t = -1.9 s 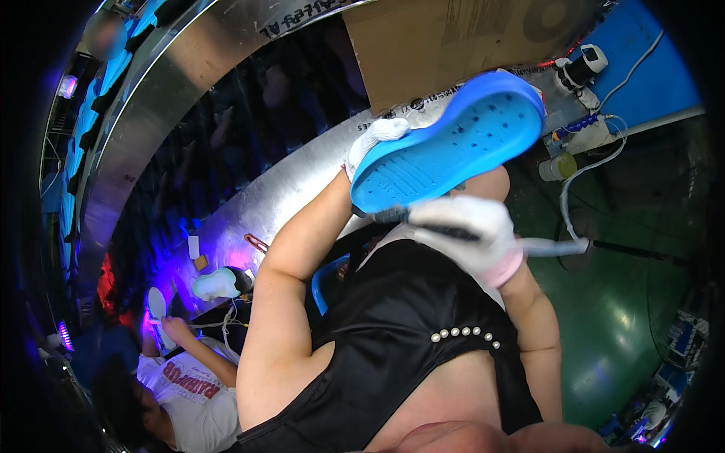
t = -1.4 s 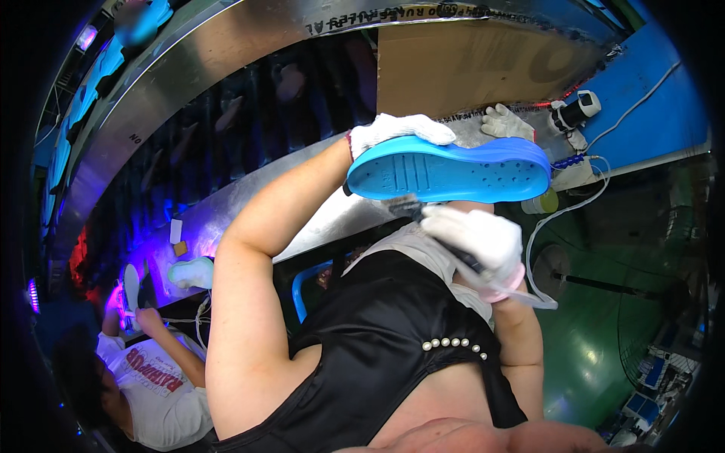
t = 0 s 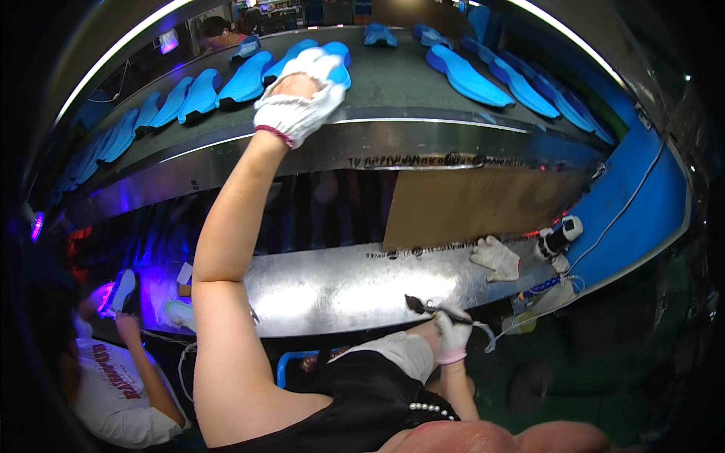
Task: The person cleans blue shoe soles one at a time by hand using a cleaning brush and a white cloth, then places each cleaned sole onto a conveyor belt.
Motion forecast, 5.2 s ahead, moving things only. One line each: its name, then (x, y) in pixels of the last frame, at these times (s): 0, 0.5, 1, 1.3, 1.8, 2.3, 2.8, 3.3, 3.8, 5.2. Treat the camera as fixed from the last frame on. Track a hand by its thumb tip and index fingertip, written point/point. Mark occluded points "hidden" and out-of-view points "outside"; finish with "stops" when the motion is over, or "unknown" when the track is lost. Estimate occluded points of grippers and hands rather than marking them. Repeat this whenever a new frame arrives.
black brush with hose: (436, 310) (412, 320) (415, 318) (417, 318) (416, 320) (416, 322) (458, 319) (476, 316) (454, 327) (382, 344)
blue shoe sole: (336, 65) (336, 65) (336, 65) (336, 65) (336, 65) (336, 65) (383, 170) (402, 298) (414, 293) (411, 259)
left hand: (345, 82)/(335, 62) (331, 100)/(325, 93) (333, 99)/(331, 90) (337, 100)/(342, 89) (338, 96)/(335, 89) (332, 104)/(331, 96) (388, 269)/(397, 257) (366, 285)/(380, 289) (388, 288)/(423, 295) (355, 259)/(413, 267)
right hand: (436, 314)/(438, 306) (413, 325)/(415, 315) (415, 321)/(416, 311) (417, 321)/(418, 311) (415, 323)/(416, 314) (418, 325)/(419, 316) (467, 322)/(466, 316) (481, 321)/(482, 314) (458, 328)/(457, 322) (378, 349)/(385, 329)

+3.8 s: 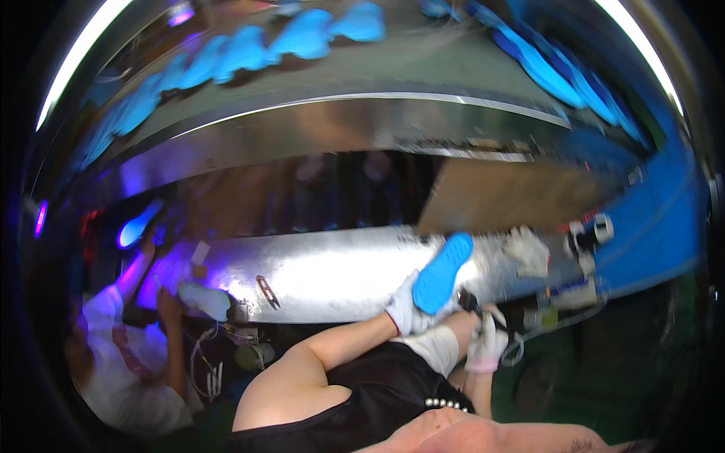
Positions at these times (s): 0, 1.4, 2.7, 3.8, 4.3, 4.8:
black brush with hose: (480, 311) (420, 329) (470, 325) (447, 299) (415, 310) (407, 310)
blue shoe sole: (442, 273) (449, 240) (461, 258) (477, 39) (483, 45) (483, 45)
left hand: (416, 266)/(451, 276) (391, 237)/(450, 249) (440, 208)/(449, 212) (467, 53)/(469, 42) (425, 37)/(416, 29) (575, 119)/(545, 87)
right hand: (484, 313)/(483, 307) (414, 334)/(425, 314) (472, 331)/(471, 319) (445, 303)/(447, 295) (415, 313)/(415, 305) (408, 314)/(408, 306)

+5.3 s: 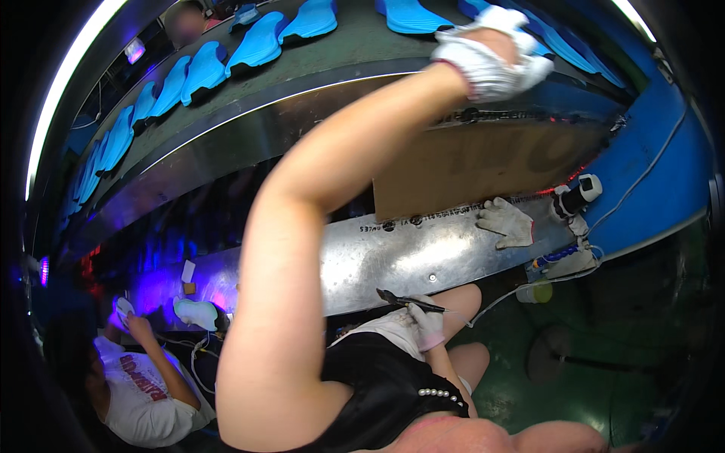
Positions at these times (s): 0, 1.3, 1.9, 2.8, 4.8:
black brush with hose: (408, 301) (476, 293) (413, 311) (417, 321) (451, 320)
blue shoe sole with black heel: (312, 19) (389, 270) (401, 252) (408, 252) (423, 8)
left hand: (534, 62)/(516, 41) (370, 289)/(378, 280) (369, 249)/(413, 255) (366, 220)/(426, 242) (314, 27)/outside
right hand: (406, 307)/(407, 298) (483, 294)/(481, 287) (406, 304)/(411, 292) (396, 325)/(402, 310) (451, 326)/(460, 313)

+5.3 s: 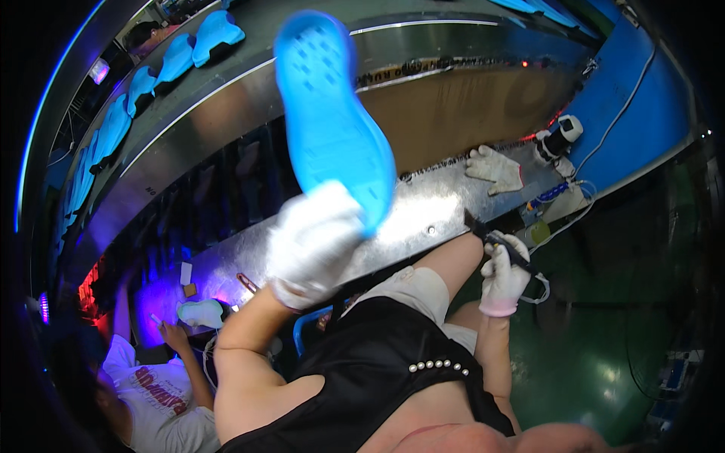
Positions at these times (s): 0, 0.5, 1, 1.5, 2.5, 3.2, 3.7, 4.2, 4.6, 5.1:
black brush with hose: (498, 242) (484, 245) (449, 206) (430, 239) (393, 282) (416, 274) (429, 282) (435, 236) (405, 255) (415, 255)
blue shoe sole with black heel: (332, 125) (396, 225) (417, 216) (409, 203) (415, 195) (416, 218) (402, 202) (229, 29) stops
left hand: (349, 233)/(359, 223) (353, 212)/(391, 224) (380, 219)/(425, 226) (358, 237)/(415, 227) (342, 185)/(404, 188) (387, 173)/(398, 185) (352, 167)/(400, 181) (419, 39)/(439, 49) (365, 56)/(367, 37) (253, 42)/(248, 37)
right hand: (494, 245)/(500, 234) (496, 243)/(492, 237) (436, 215)/(442, 213) (421, 239)/(428, 221) (400, 285)/(391, 271) (417, 279)/(406, 266) (430, 293)/(424, 279) (435, 241)/(436, 233) (405, 259)/(402, 253) (416, 259)/(415, 249)

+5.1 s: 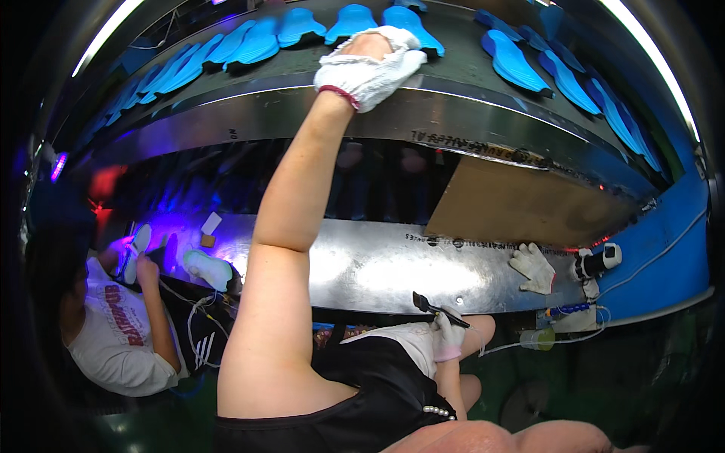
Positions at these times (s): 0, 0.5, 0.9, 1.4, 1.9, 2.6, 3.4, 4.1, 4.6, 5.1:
black brush with hose: (438, 311) (446, 311) (443, 310) (443, 313) (441, 313) (448, 318) (446, 315) (444, 317) (469, 318) (512, 321)
blue shoe sole with black heel: (415, 31) (415, 31) (415, 31) (415, 31) (415, 31) (415, 31) (415, 31) (415, 31) (447, 73) (434, 294)
left hand: (419, 58)/(410, 50) (429, 67)/(423, 55) (423, 70)/(417, 58) (431, 76)/(419, 65) (428, 74)/(416, 60) (432, 70)/(427, 65) (432, 71)/(426, 64) (434, 75)/(431, 67) (467, 119)/(468, 115) (421, 335)/(414, 327)
right hand: (438, 315)/(440, 306) (445, 314)/(447, 306) (444, 314)/(445, 306) (446, 317)/(446, 309) (443, 316)/(445, 307) (449, 319)/(449, 313) (447, 319)/(448, 311) (447, 320)/(448, 312) (472, 321)/(472, 313) (517, 329)/(519, 318)

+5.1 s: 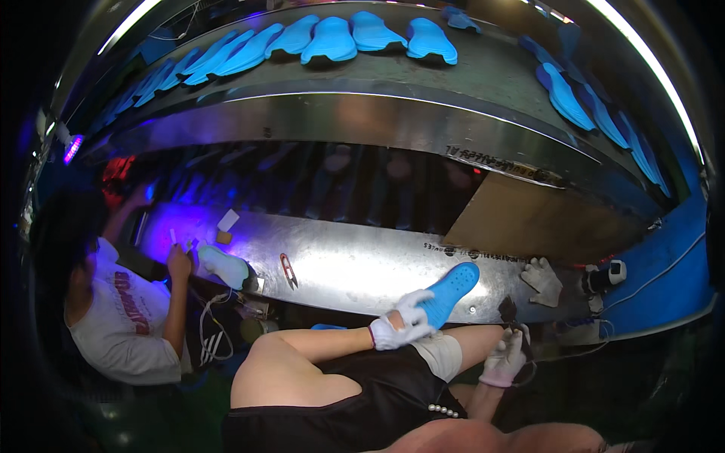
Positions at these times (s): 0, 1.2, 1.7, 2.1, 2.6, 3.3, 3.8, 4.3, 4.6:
black brush with hose: (515, 326) (503, 311) (449, 330) (483, 319) (474, 335) (459, 326) (457, 345) (471, 338) (491, 336)
blue shoe sole with black heel: (446, 296) (478, 279) (476, 264) (477, 275) (486, 293) (491, 281) (476, 298) (477, 285) (480, 270)
left hand: (429, 333)/(423, 325) (446, 276)/(481, 287) (436, 256)/(483, 284) (451, 232)/(485, 268) (480, 242)/(491, 280) (469, 233)/(501, 269) (478, 250)/(483, 264) (487, 235)/(483, 252) (479, 216)/(485, 257)
right hand: (520, 334)/(522, 324) (491, 303)/(502, 297) (454, 327)/(463, 317) (466, 319)/(478, 306) (459, 334)/(472, 322) (455, 327)/(463, 315) (446, 341)/(449, 328) (469, 347)/(465, 333) (474, 348)/(479, 336)

